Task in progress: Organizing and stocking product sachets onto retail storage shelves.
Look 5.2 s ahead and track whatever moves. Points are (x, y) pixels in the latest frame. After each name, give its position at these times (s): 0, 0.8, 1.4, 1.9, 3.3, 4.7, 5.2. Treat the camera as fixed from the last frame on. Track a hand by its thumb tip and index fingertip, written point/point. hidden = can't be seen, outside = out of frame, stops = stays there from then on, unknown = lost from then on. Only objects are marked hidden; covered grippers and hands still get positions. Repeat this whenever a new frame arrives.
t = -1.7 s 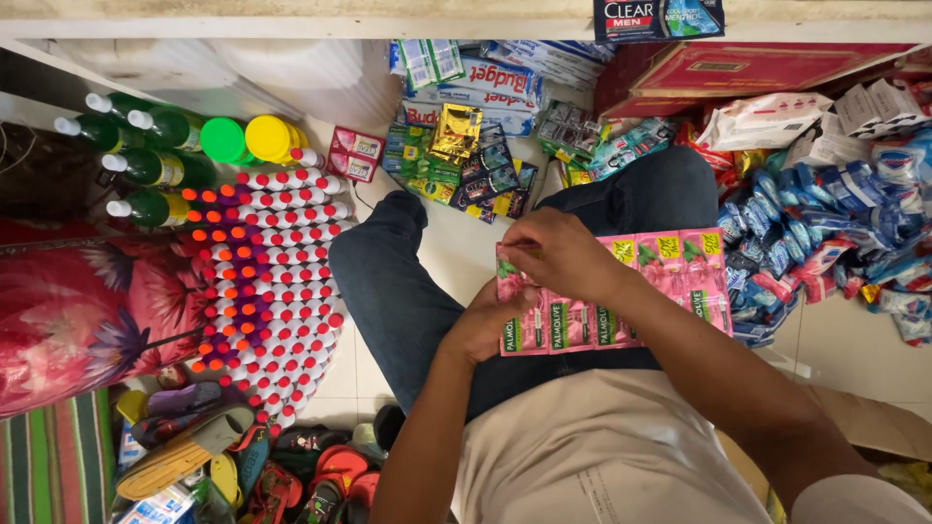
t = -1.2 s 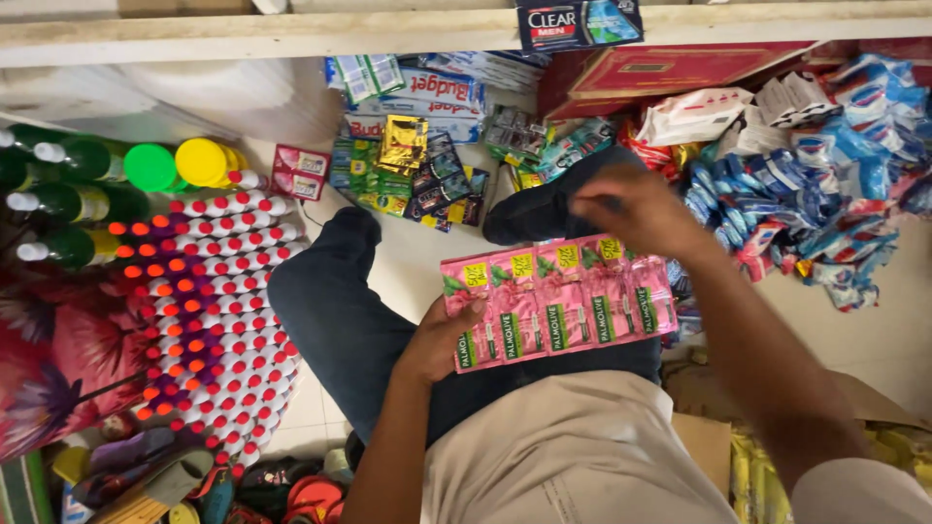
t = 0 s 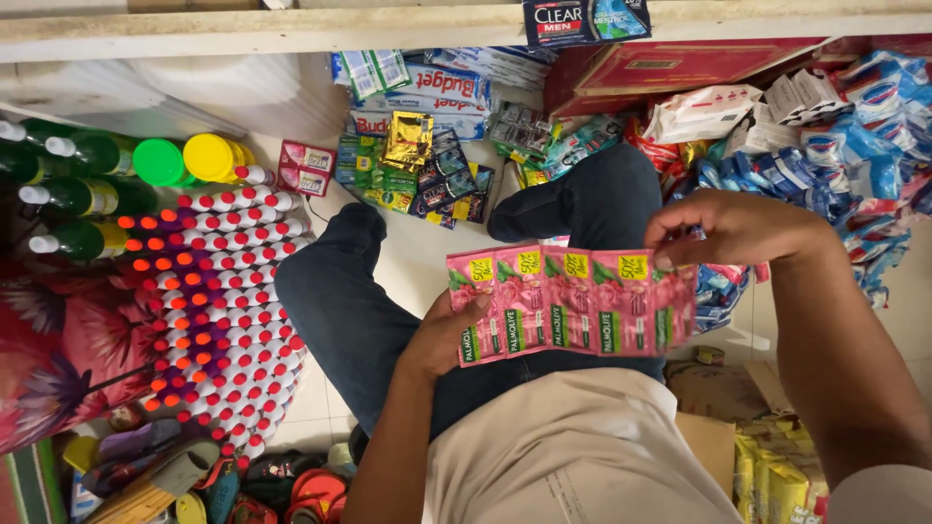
pink Palmolive sachet strip: (569, 301) (512, 319) (574, 297) (566, 299) (497, 301) hidden hidden
left hand: (481, 303)/(489, 289) (492, 307)/(495, 282) (478, 293)/(492, 279) (482, 292)/(494, 277) (497, 316)/(498, 283) unknown
right hand: (664, 266)/(653, 265) (526, 285)/(521, 280) (654, 246)/(641, 241) (635, 254)/(626, 255) (474, 282)/(471, 246) unknown

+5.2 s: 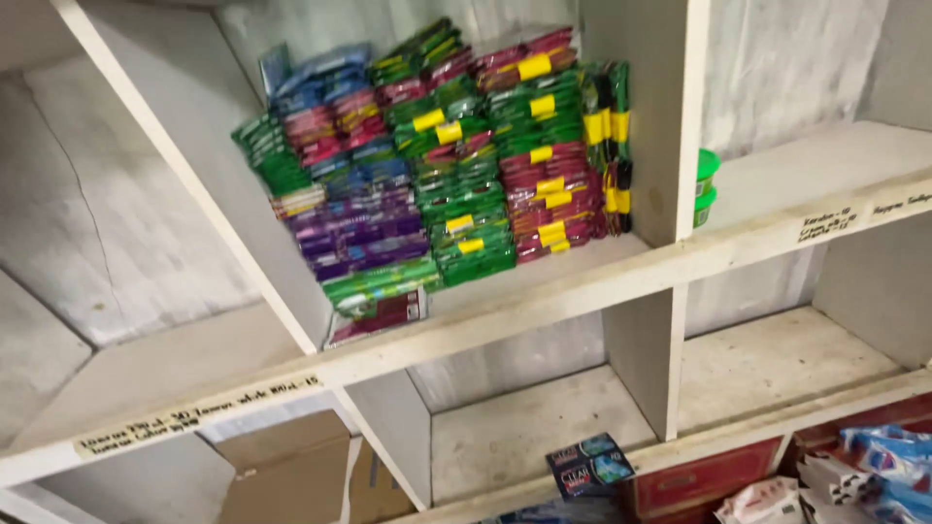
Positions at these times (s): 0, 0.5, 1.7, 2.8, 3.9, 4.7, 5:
pink Palmolive sachet strip: hidden (553, 414) (488, 61) (508, 45) hidden hidden hidden

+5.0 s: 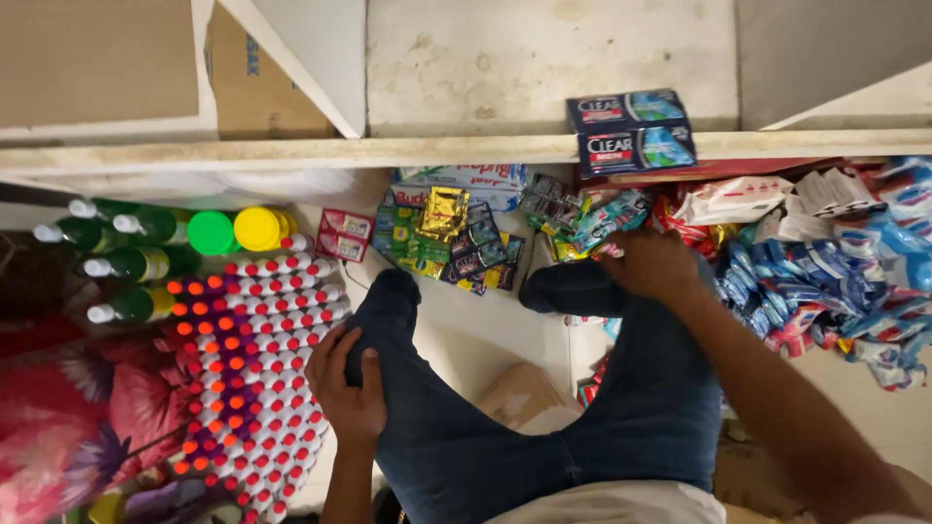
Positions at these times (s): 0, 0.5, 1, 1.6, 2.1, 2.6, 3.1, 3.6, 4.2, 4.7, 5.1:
green Sunsilk sachet strip: (552, 204) (552, 204) (568, 191) (556, 207) (522, 362) (553, 379) (553, 399) (555, 461) (577, 393) (603, 418) (595, 423)
left hand: (371, 354)/(359, 333) (372, 347)/(359, 324) (373, 342)/(358, 318) (381, 339)/(362, 317) (549, 375)/(515, 335) (482, 461)/(471, 437) (488, 519)/(494, 452) outside/(523, 497) (439, 471)/(425, 458) (463, 466)/(457, 421) (477, 444)/(475, 399)
right hand: (603, 258)/(611, 241) (588, 236)/(588, 226) (581, 226)/(585, 198) (577, 204)/(566, 191) (569, 394)/(560, 375) (688, 395)/(689, 345) (696, 424)/(684, 387) (606, 444)/(589, 421) (714, 373)/(711, 360) (743, 402)/(738, 381) (700, 389)/(704, 340)

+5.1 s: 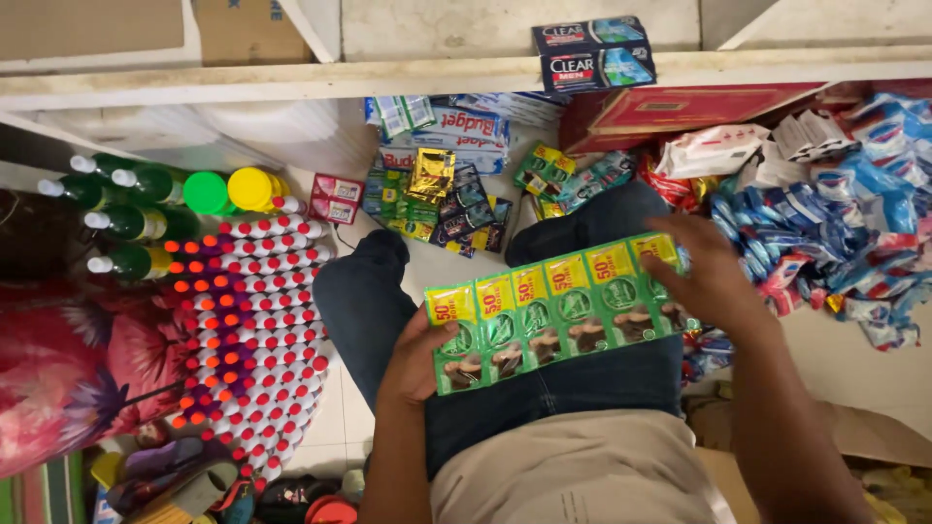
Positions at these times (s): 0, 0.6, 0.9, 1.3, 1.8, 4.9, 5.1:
green Sunsilk sachet strip: (558, 311) (554, 316) (541, 327) (520, 334) (515, 334) (523, 2) outside
left hand: (453, 330)/(453, 296) (451, 317)/(447, 271) (467, 322)/(471, 303) (471, 299)/(492, 292) (508, 339)/(509, 305) outside outside
right hand: (645, 267)/(646, 222) (607, 276)/(601, 274) (591, 308)/(588, 306) (520, 308)/(521, 304) (488, 287)/(478, 276) (579, 90)/(606, 48) outside

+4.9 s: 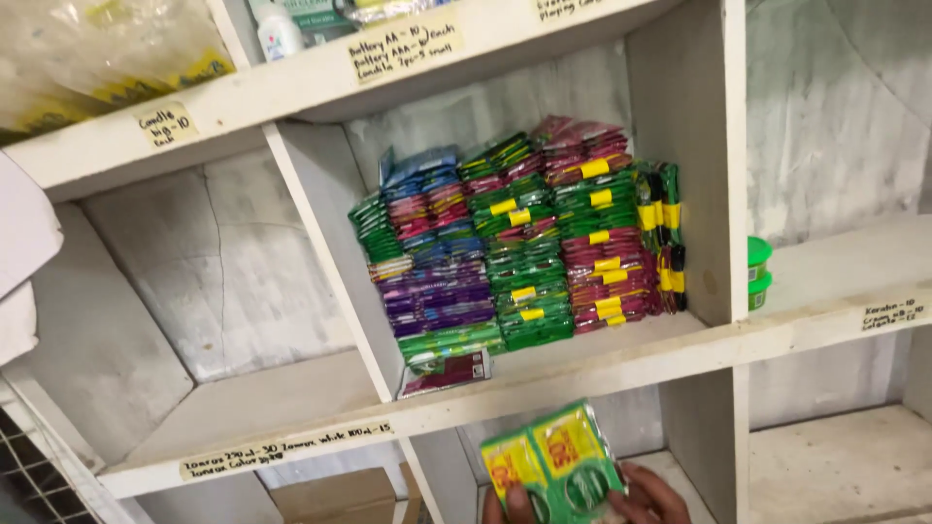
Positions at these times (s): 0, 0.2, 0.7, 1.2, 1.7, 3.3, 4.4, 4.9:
green Sunsilk sachet strip: (552, 466) (557, 413) (513, 190) (506, 135) (498, 151) hidden hidden hidden
left hand: (509, 484)/(525, 460) (506, 420)/(523, 403) (474, 197)/(480, 194) (497, 147)/(478, 130) (467, 162)/(473, 154) (506, 357)/(503, 339) outside outside
right hand: (617, 506)/(623, 475) (616, 459)/(627, 410) (566, 182)/(561, 151) (531, 96)/(529, 102) (517, 135)/(518, 129) unknown

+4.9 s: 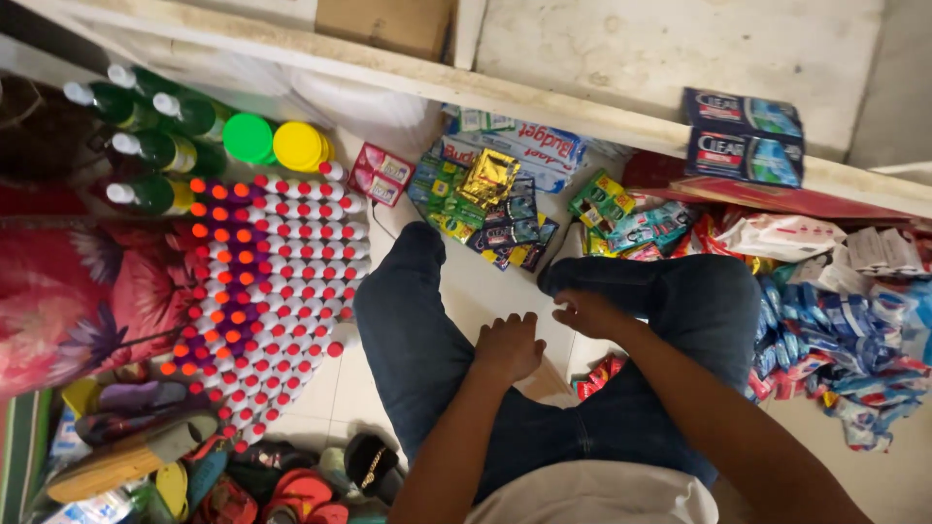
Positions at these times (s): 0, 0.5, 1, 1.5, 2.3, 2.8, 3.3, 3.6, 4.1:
blue sachet strip: (427, 178) (427, 178) (427, 178) (427, 178) (427, 178) (405, 127) (395, 116) (383, 125) (462, 234)
left hand: (539, 342)/(529, 321) (555, 334)/(546, 309) (564, 309)/(548, 277) (552, 302)/(539, 278) (558, 303)/(548, 285) (577, 318)/(570, 314) unknown
right hand: (557, 317)/(557, 305) (573, 252)/(568, 244) (543, 169)/(545, 168) (531, 158)/(529, 155) (448, 123)/(437, 103) (439, 120)/(412, 114) (440, 122)/(431, 122) (471, 144)/(445, 139) (532, 224)/(534, 218)

